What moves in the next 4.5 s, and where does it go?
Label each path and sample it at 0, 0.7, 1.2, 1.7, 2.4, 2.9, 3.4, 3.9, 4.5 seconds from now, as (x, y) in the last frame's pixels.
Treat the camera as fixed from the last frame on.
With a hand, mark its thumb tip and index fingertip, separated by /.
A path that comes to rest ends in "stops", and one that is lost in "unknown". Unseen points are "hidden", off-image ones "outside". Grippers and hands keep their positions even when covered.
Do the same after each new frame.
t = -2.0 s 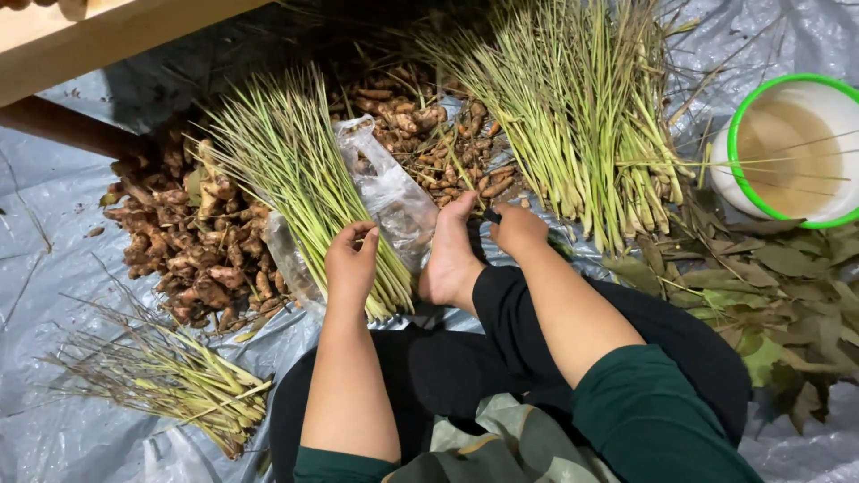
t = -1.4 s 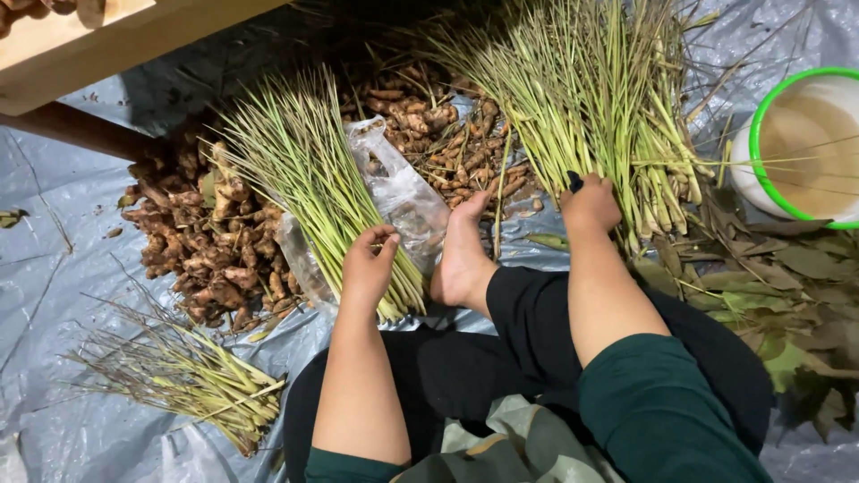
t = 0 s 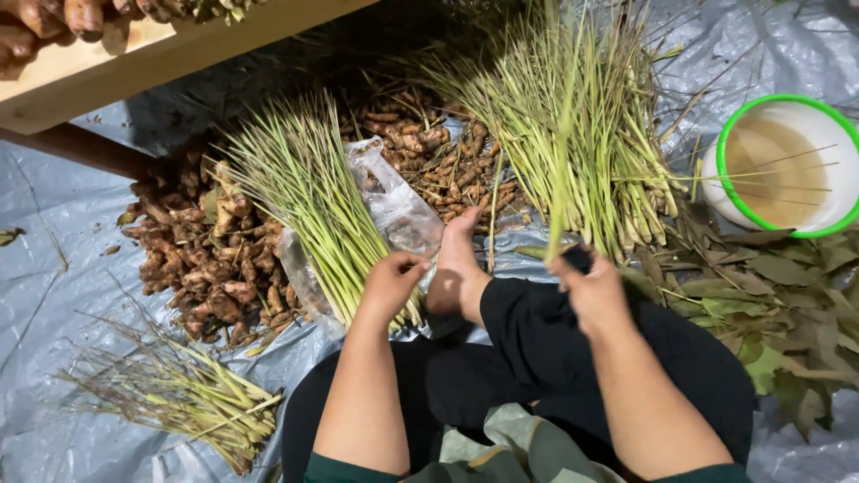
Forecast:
black cloth: (577, 259) (522, 265) (512, 273) (516, 269) (503, 291) (502, 292) (509, 290) (507, 294) (509, 286)
leafy lemongrass stalk: (562, 141) (421, 174) (438, 177) (418, 175) (424, 178) (461, 181) (421, 190) (406, 195) (444, 186)
left hand: (425, 269)/(426, 265) (475, 281)/(472, 274) (488, 292)/(483, 282) (478, 283)/(475, 277) (485, 281)/(475, 277) (494, 289)/(479, 280) (489, 285)/(477, 282) (476, 292)/(473, 288) (487, 296)/(479, 296)
right hand: (551, 260)/(562, 260) (501, 264)/(493, 252) (492, 272)/(490, 275) (492, 272)/(493, 271) (486, 288)/(483, 275) (487, 292)/(488, 286) (494, 284)/(489, 289) (488, 287)/(488, 291) (489, 283)/(490, 275)

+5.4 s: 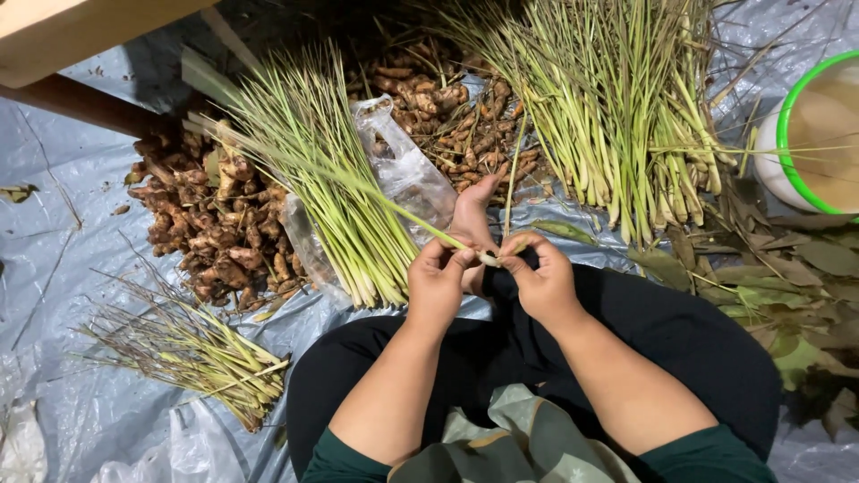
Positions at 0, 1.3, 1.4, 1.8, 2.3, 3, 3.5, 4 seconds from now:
black cloth: (528, 256) (556, 217) (553, 213) (570, 221) (531, 243) (536, 240) (538, 232) (485, 249)
leafy lemongrass stalk: (362, 190) (315, 175) (321, 165) (456, 128) (552, 171) (565, 164) (460, 120) (524, 130)
dry lemongrass sheath strip: hidden (541, 206) (517, 199) hidden hidden hidden hidden hidden
left hand: (471, 249)/(469, 241) (418, 225)/(410, 197) (427, 231)/(425, 202) (473, 252)/(473, 231) (500, 284)/(507, 270) (508, 290)/(494, 271) (486, 260)/(491, 253) (493, 269)/(496, 263)
right hand: (495, 255)/(503, 253) (528, 208)/(536, 204) (524, 207)/(545, 178) (624, 192)/(611, 191) (514, 224)/(506, 230) (525, 221)/(523, 223) (560, 199)/(562, 180) (547, 221)/(477, 220)

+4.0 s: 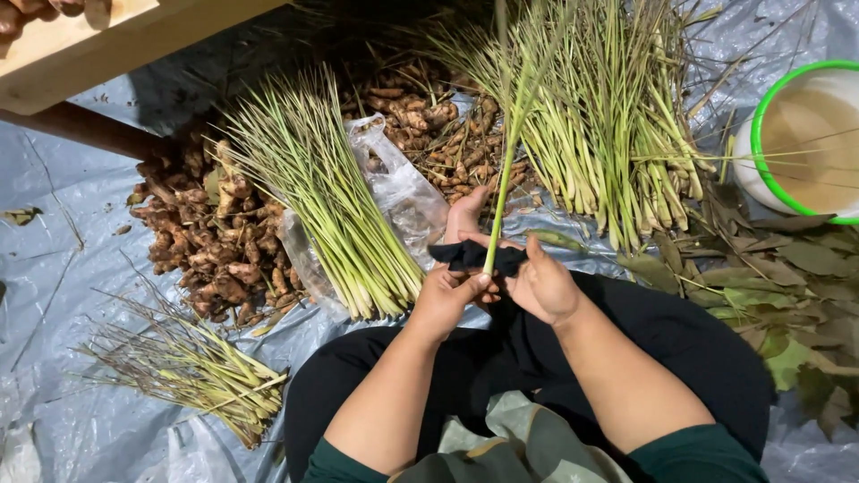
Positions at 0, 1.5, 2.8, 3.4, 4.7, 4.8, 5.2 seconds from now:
black cloth: (476, 256) (525, 230) (503, 243) (605, 199) (490, 246) (493, 242) (475, 251)
leafy lemongrass stalk: (511, 141) (599, 162) (604, 182) (637, 206) (423, 146) (420, 147) (394, 145)
left hand: (486, 277)/(489, 270) (510, 297)/(505, 286) (498, 283)/(504, 271) (491, 291)/(489, 307) (440, 247)/(441, 244) (441, 248)/(442, 246) (427, 247)/(435, 245)
right hand: (535, 228)/(469, 229) (549, 219)/(538, 211) (521, 240)/(516, 232) (655, 200)/(640, 195) (528, 227)/(521, 234) (529, 226)/(522, 214) (509, 252)/(509, 207)

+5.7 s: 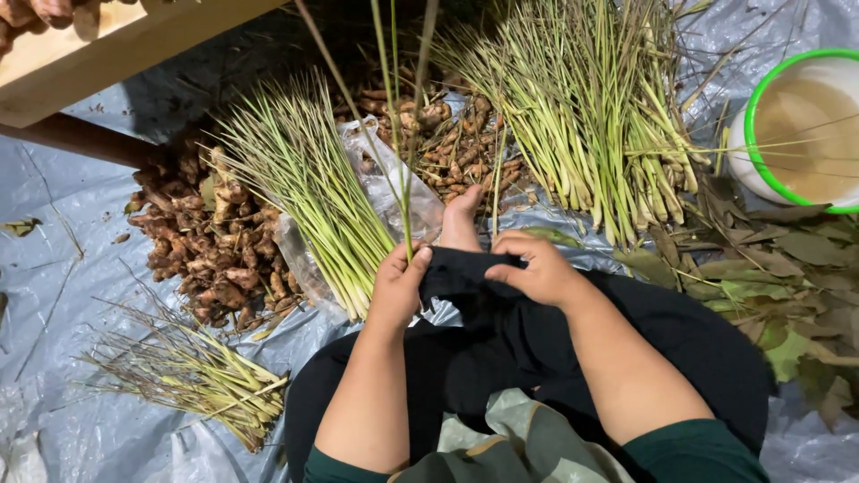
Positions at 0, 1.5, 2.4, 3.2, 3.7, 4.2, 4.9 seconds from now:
black cloth: (467, 278) (487, 238) (521, 226) (595, 198) (579, 199) (499, 230) (496, 234)
leafy lemongrass stalk: (401, 154) (504, 180) (571, 184) (582, 197) (496, 181) (513, 190) (526, 198)
left hand: (427, 252)/(432, 248) (466, 264)/(475, 275) (473, 273)/(478, 279) (456, 273)/(459, 276) (452, 258)/(449, 245) (458, 260)/(457, 244) (465, 267)/(467, 249)
right hand: (484, 273)/(493, 268) (523, 229)/(493, 214) (535, 214)/(537, 209) (642, 182)/(637, 178) (638, 181)/(608, 174) (511, 231)/(514, 202) (503, 234)/(506, 215)

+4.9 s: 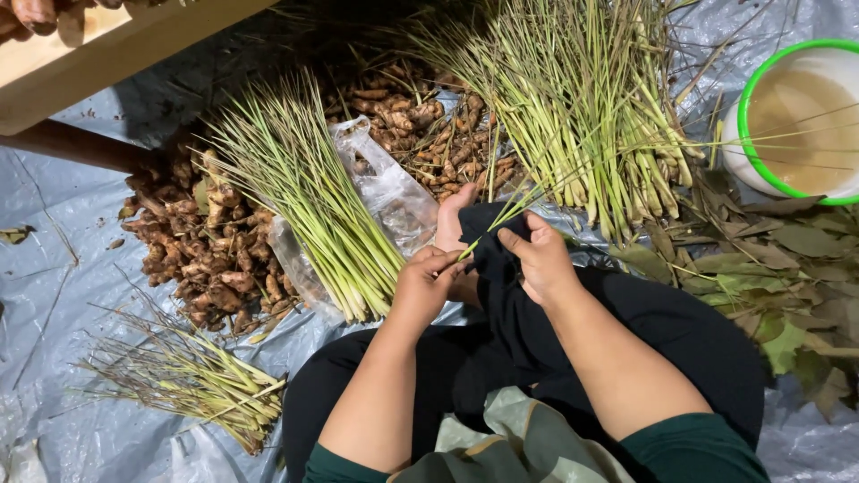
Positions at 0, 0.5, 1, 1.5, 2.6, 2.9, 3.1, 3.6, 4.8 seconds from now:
black cloth: (494, 235) (506, 235) (548, 219) (659, 200) (624, 205) (680, 213) (609, 228) (513, 215) (530, 220)
leafy lemongrass stalk: (523, 199) (556, 199) (565, 196) (427, 188) hidden hidden hidden hidden hidden
left hand: (463, 267)/(464, 250) (464, 271)/(467, 258) (447, 269)/(451, 258) (402, 261)/(404, 253) (377, 252)/(348, 233) (408, 248)/(398, 232) (421, 249)/(416, 233) (421, 249)/(417, 237) (427, 256)/(425, 243)
right hand: (500, 235)/(503, 215) (514, 224)/(525, 210) (564, 199)/(576, 188) (712, 186)/(690, 184) (676, 189)/(642, 178) (709, 179)/(730, 175) (602, 198)/(600, 191) (495, 214)/(501, 210) (520, 186)/(524, 184)

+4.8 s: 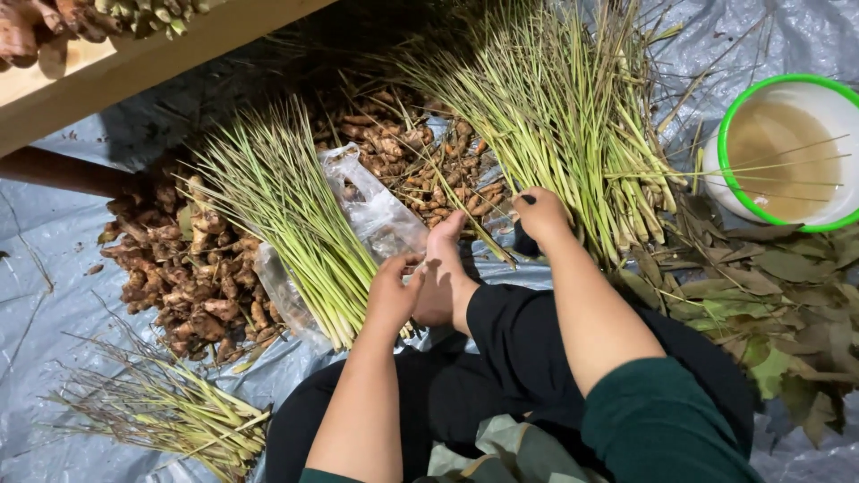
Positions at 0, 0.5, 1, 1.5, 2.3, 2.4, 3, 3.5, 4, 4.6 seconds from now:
black cloth: (525, 236) (516, 246) (529, 248) (542, 251) (491, 263) (501, 253) (456, 252) (455, 267) (444, 274) (516, 226)
slender lemongrass stalk: hidden hidden hidden (520, 162) (376, 208) (378, 213) (445, 205) (480, 203) (468, 197) (515, 241)
left hand: (424, 274)/(421, 261) (434, 271)/(434, 267) (432, 276)/(432, 266) (436, 277)/(436, 269) (430, 269)/(437, 267) (428, 267)/(434, 265) (448, 285)/(441, 273) (458, 300)/(457, 297) (452, 294)/(454, 297) (454, 310)/(458, 306)
right hand: (514, 203)/(518, 201) (500, 247)/(500, 242) (528, 217)/(529, 204) (529, 216)/(530, 209) (469, 253)/(465, 257) (505, 223)/(506, 206) (483, 243)/(472, 235) (469, 258)/(466, 245) (455, 269)/(452, 265) (542, 204)/(534, 209)

